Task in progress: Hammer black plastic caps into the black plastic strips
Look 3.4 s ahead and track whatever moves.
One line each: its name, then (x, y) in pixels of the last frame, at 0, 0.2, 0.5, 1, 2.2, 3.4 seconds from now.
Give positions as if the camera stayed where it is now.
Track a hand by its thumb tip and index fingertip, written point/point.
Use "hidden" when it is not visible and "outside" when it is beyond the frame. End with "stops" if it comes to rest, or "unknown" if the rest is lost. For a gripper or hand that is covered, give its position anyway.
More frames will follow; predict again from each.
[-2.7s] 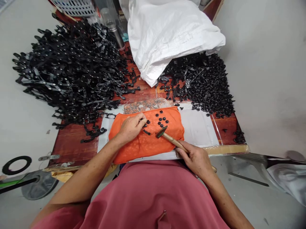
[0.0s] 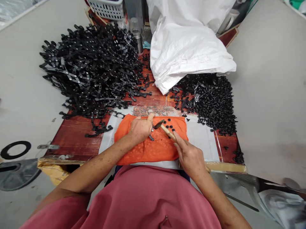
wooden-handled hammer: (173, 137) (179, 134) (177, 134) (173, 135) (183, 130) (191, 137)
black plastic strip: (150, 135) (150, 135) (150, 135) (151, 134) (166, 133) (158, 120)
left hand: (151, 122)/(153, 117) (150, 122)/(152, 117) (150, 122)/(151, 117) (151, 120)/(152, 115) (162, 135)/(164, 133) (160, 125)/(158, 123)
right hand: (180, 144)/(176, 132) (180, 144)/(177, 131) (179, 144)/(176, 131) (179, 143)/(176, 131) (179, 141)/(177, 138) (193, 145)/(190, 137)

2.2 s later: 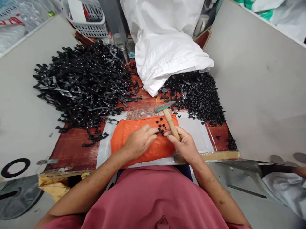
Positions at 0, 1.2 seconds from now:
wooden-handled hammer: (172, 126) (183, 132)
black plastic strip: (158, 132) (150, 121)
left hand: (154, 134)/(157, 132) (153, 125)/(152, 124)
right hand: (170, 136)/(168, 134) (186, 138)/(182, 132)

